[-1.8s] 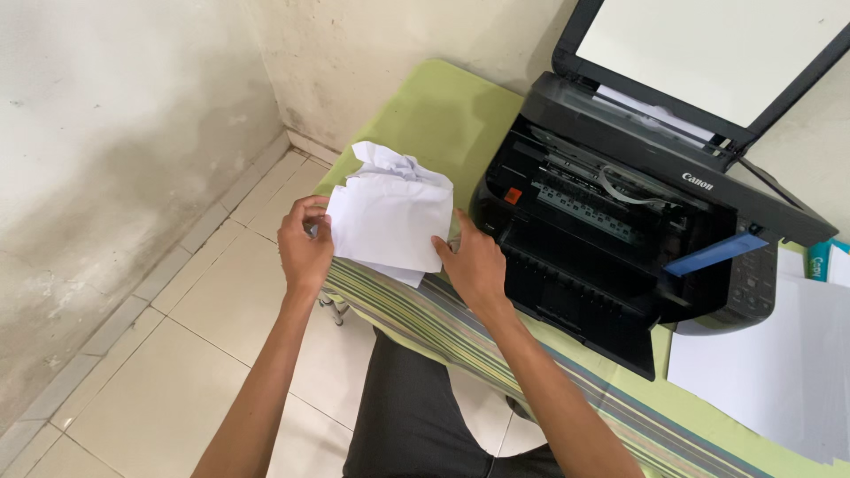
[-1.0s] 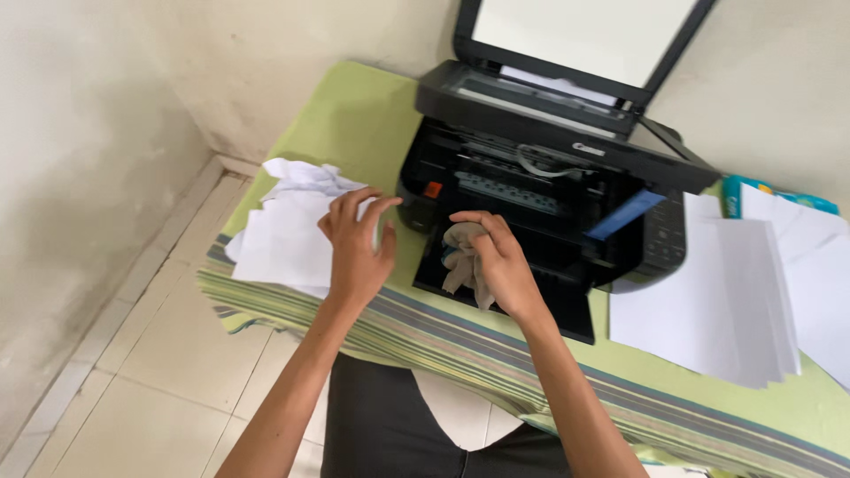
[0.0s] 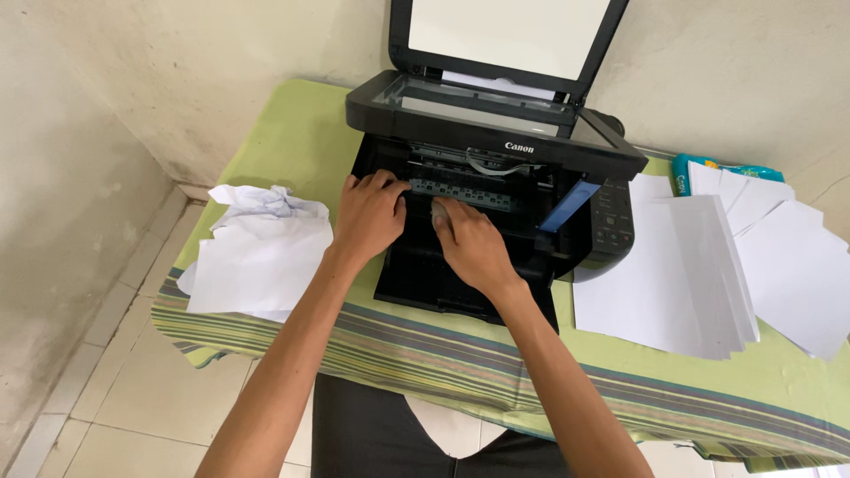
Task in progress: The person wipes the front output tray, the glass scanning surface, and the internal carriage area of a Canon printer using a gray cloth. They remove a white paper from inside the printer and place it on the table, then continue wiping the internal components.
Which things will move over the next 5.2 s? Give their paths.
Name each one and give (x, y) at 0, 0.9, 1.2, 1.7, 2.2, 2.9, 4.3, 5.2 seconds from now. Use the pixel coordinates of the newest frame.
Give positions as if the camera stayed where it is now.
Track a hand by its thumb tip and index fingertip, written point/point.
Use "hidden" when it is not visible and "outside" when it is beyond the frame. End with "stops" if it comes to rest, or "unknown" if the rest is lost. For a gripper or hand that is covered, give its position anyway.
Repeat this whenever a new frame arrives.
gray cloth: (442, 212) (492, 212) (481, 220) (490, 225) (503, 225) (491, 219) (505, 227) (491, 229)
right hand: (441, 218)/(441, 200) (463, 214)/(461, 211) (435, 215)/(439, 206) (439, 210)/(445, 211) (452, 209)/(455, 212) (447, 217)/(442, 213) (446, 216)/(455, 212) (430, 209)/(434, 203)

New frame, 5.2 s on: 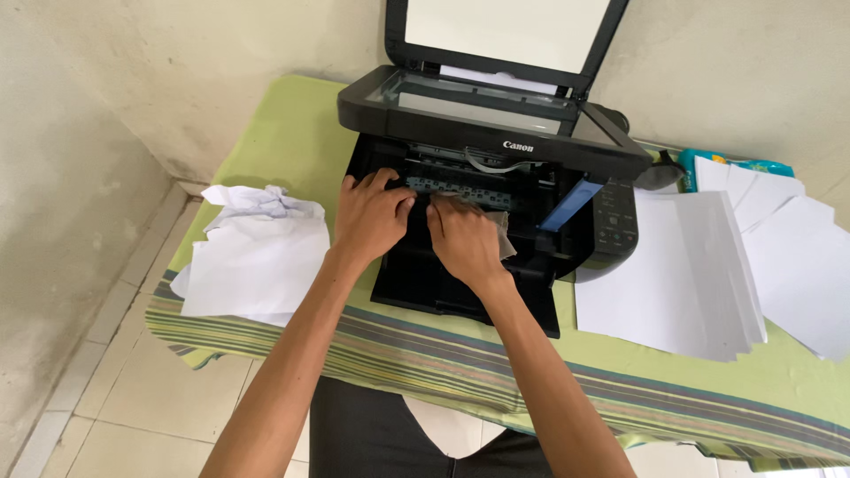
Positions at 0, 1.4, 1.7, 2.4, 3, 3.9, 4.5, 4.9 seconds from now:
gray cloth: (494, 228) (504, 228) (503, 223) (481, 221) (520, 224) (516, 244) (499, 228) (455, 221)
left hand: (406, 200)/(409, 199) (408, 201)/(411, 199) (409, 198)/(412, 197) (406, 201)/(408, 200) (407, 200)/(411, 197) (407, 200)/(410, 198) (411, 200)/(410, 198) (405, 248)/(423, 198)
right hand: (431, 208)/(435, 202) (441, 209)/(441, 201) (445, 212)/(450, 206) (424, 204)/(426, 190) (457, 212)/(465, 206) (454, 208)/(460, 212) (476, 232)/(491, 218) (441, 234)/(447, 206)

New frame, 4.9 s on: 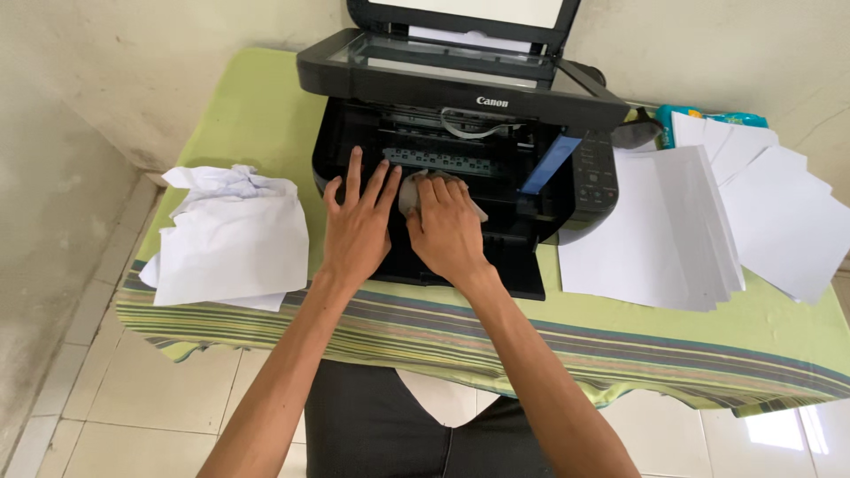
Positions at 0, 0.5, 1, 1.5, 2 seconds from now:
gray cloth: (428, 194) (462, 198) (461, 198) (451, 186) (460, 190)
right hand: (415, 209)/(419, 179) (457, 210)/(468, 183) (460, 205)/(464, 182) (426, 190)/(430, 180) (448, 197)/(455, 184)

